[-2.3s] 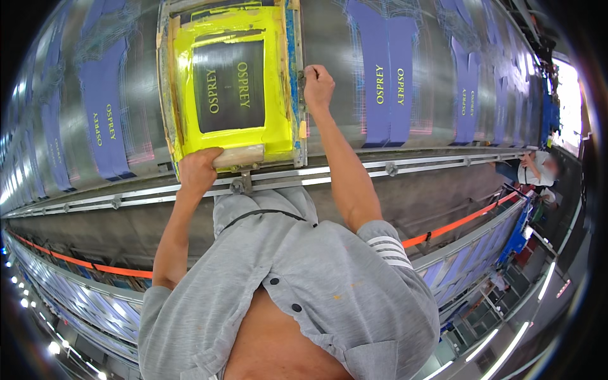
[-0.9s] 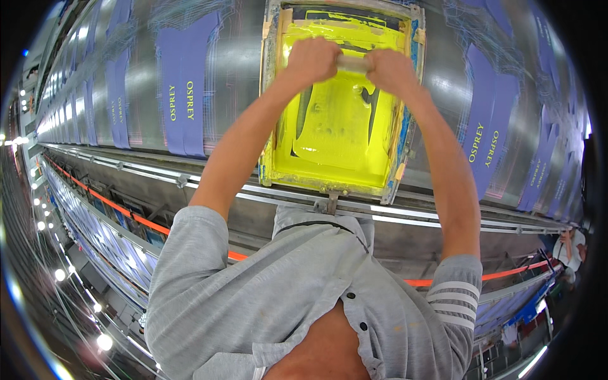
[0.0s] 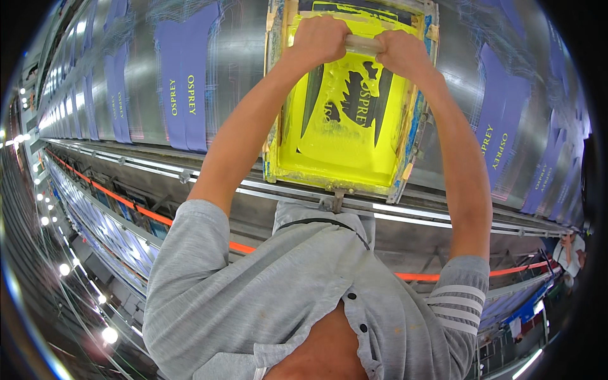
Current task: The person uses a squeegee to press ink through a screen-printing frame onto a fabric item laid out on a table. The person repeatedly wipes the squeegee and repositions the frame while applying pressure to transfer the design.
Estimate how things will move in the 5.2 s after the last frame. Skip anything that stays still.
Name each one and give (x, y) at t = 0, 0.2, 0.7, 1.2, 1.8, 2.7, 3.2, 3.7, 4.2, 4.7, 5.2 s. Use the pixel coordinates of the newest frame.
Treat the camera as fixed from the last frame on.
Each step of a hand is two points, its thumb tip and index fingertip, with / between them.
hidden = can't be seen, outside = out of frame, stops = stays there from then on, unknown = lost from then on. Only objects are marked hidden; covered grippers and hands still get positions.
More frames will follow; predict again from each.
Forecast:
screen-printing frame with yellow ink: (348, 95) (348, 95) (342, 98) (242, 86) (198, 92) (191, 90) (191, 90) (191, 90) (191, 90) (201, 93) (155, 92)
wooden-handled squeegee: (357, 45) (353, 83) (343, 155) (246, 137) (196, 151) (195, 124) (203, 45) (198, 129) (203, 77) (207, 136) (159, 130)
left hand: (335, 41)/(344, 38) (331, 83)/(343, 77) (318, 154)/(330, 145) (226, 138)/(235, 128) (182, 150)/(190, 143) (183, 126)/(192, 118) (188, 51)/(197, 42) (186, 131)/(195, 125) (189, 82)/(198, 74) (191, 136)/(199, 130) (148, 132)/(153, 125)
right hand: (385, 56)/(379, 50) (377, 91)/(374, 86) (431, 103)/(443, 99) (328, 79)/(332, 79) (266, 75)/(271, 76) (208, 128)/(208, 124) (217, 47)/(219, 43) (211, 132)/(211, 129) (218, 79)/(215, 74) (258, 77)/(275, 67) (194, 79)/(200, 78)

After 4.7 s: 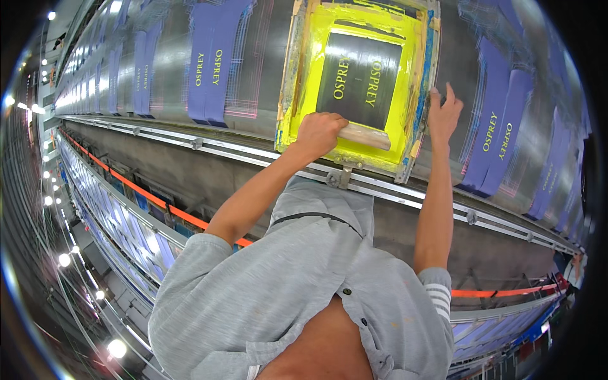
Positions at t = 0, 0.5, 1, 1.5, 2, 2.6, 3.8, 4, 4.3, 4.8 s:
screen-printing frame with yellow ink: (359, 84) (278, 64) (234, 68) (226, 65) (226, 65) (226, 65) (226, 65) (237, 70) (219, 66) (151, 77)
wooden-handled squeegee: (356, 134) (274, 113) (216, 123) (234, 31) (220, 110) (233, 38) (217, 113) (227, 111) (208, 108) (148, 114)
left hand: (332, 130)/(344, 125) (253, 113)/(265, 104) (201, 122)/(211, 115) (222, 36)/(232, 31) (210, 111)/(218, 104) (219, 46)/(226, 41) (209, 115)/(217, 107) (212, 111)/(220, 105) (195, 112)/(204, 102) (138, 117)/(144, 110)
right hand: (433, 90)/(444, 86) (355, 65)/(356, 67) (291, 57)/(295, 58) (241, 32)/(245, 23) (232, 113)/(231, 110) (247, 41)/(247, 38) (225, 115)/(229, 102) (291, 58)/(305, 53) (270, 48)/(278, 48) (180, 66)/(186, 66)

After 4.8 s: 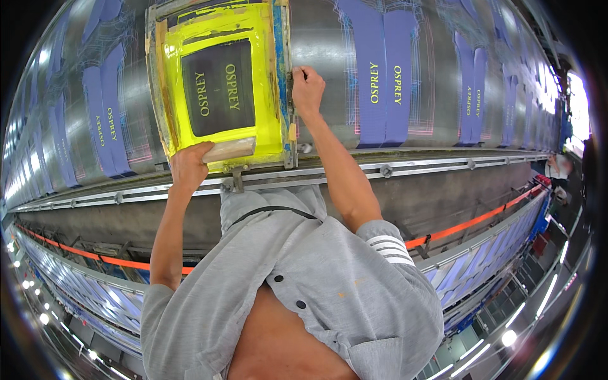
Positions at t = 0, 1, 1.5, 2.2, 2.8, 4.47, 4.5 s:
screen-printing frame with yellow ink: (223, 87) (211, 86) (211, 86) (211, 86) (211, 86) (125, 110) (123, 110)
wooden-handled squeegee: (222, 151) (219, 74) (221, 67) (220, 112) (225, 129) (120, 130) (117, 121)
left hand: (200, 160)/(211, 146) (201, 79)/(213, 71) (202, 74)/(211, 65) (203, 119)/(213, 112) (208, 134)/(217, 124) (110, 139)/(114, 132) (108, 128)/(112, 123)
right hand: (297, 70)/(296, 71) (240, 77)/(237, 74) (242, 66)/(240, 65) (240, 110)/(239, 109) (241, 129)/(239, 124) (160, 87)/(166, 84) (156, 86)/(163, 82)

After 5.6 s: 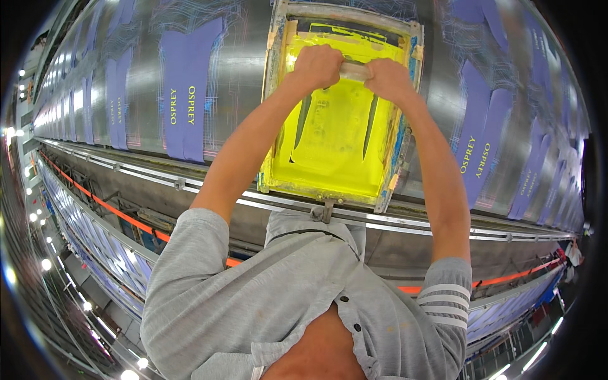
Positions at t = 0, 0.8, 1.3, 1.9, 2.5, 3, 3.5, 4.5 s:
screen-printing frame with yellow ink: (339, 106) (339, 106) (339, 106) (294, 96) (212, 96) (204, 96) stops
wooden-handled squeegee: (351, 70) (349, 70) (328, 172) (286, 155) (191, 157) (199, 70) (192, 130) (195, 138)
left hand: (329, 72)/(336, 69) (329, 69)/(335, 67) (312, 172)/(320, 166) (262, 153)/(275, 145) (177, 156)/(185, 149) (186, 71)/(195, 66) (181, 130)/(190, 124) (183, 140)/(191, 136)
right hand: (373, 79)/(369, 75) (370, 79)/(370, 75) (340, 180)/(343, 164) (379, 103)/(378, 104) (262, 87)/(268, 90) (208, 60)/(217, 50) (203, 137)/(204, 134) (205, 142)/(206, 139)

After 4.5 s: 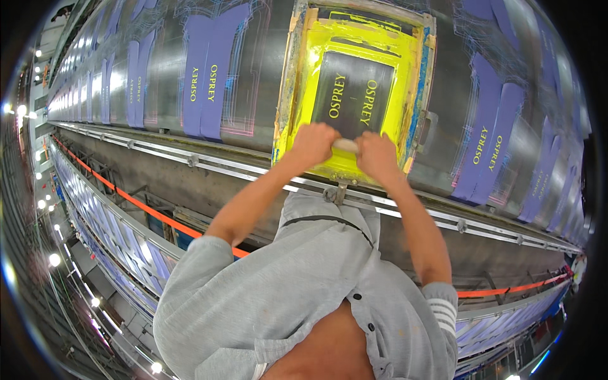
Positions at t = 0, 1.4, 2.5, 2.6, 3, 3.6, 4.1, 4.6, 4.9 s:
screen-printing frame with yellow ink: (353, 95) (310, 86) (223, 83) stops
wooden-handled squeegee: (345, 145) (303, 138) (239, 62) (234, 45) (224, 117) (234, 51) (226, 96) (228, 101) (227, 132)
left hand: (325, 145)/(336, 141) (279, 137)/(293, 129) (219, 68)/(227, 62) (222, 49)/(232, 45) (213, 117)/(221, 111) (221, 57)/(228, 53) (213, 99)/(222, 95) (215, 102)/(222, 96) (210, 132)/(218, 125)
right hand: (363, 153)/(361, 149) (391, 90)/(392, 89) (248, 47)/(260, 36) (240, 46)/(246, 35) (235, 119)/(235, 118) (246, 54)/(248, 53) (238, 98)/(241, 97) (237, 104)/(238, 100) (235, 112)/(248, 91)

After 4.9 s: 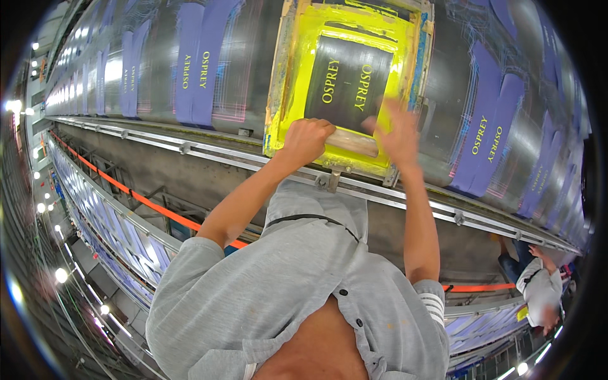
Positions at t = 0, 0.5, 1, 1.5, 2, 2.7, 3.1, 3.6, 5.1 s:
screen-printing frame with yellow ink: (348, 85) (303, 68) (205, 64) (191, 63) (193, 65) (193, 65) (193, 65) (193, 65) (146, 70)
wooden-handled squeegee: (345, 141) (297, 123) (193, 116) (211, 57) (203, 81) (212, 49) (202, 90) (210, 56) (141, 113)
left hand: (319, 137)/(331, 130) (273, 123)/(287, 113) (178, 117)/(187, 110) (193, 61)/(202, 56) (192, 85)/(200, 79) (199, 54)/(207, 50) (190, 93)/(198, 90) (197, 60)/(205, 55) (135, 116)/(139, 110)
right hand: (370, 122)/(385, 101) (388, 74)/(388, 75) (263, 58)/(267, 59) (236, 35)/(247, 28) (212, 81)/(215, 81) (222, 51)/(223, 48) (211, 91)/(213, 90) (221, 56)/(221, 54) (180, 59)/(185, 61)

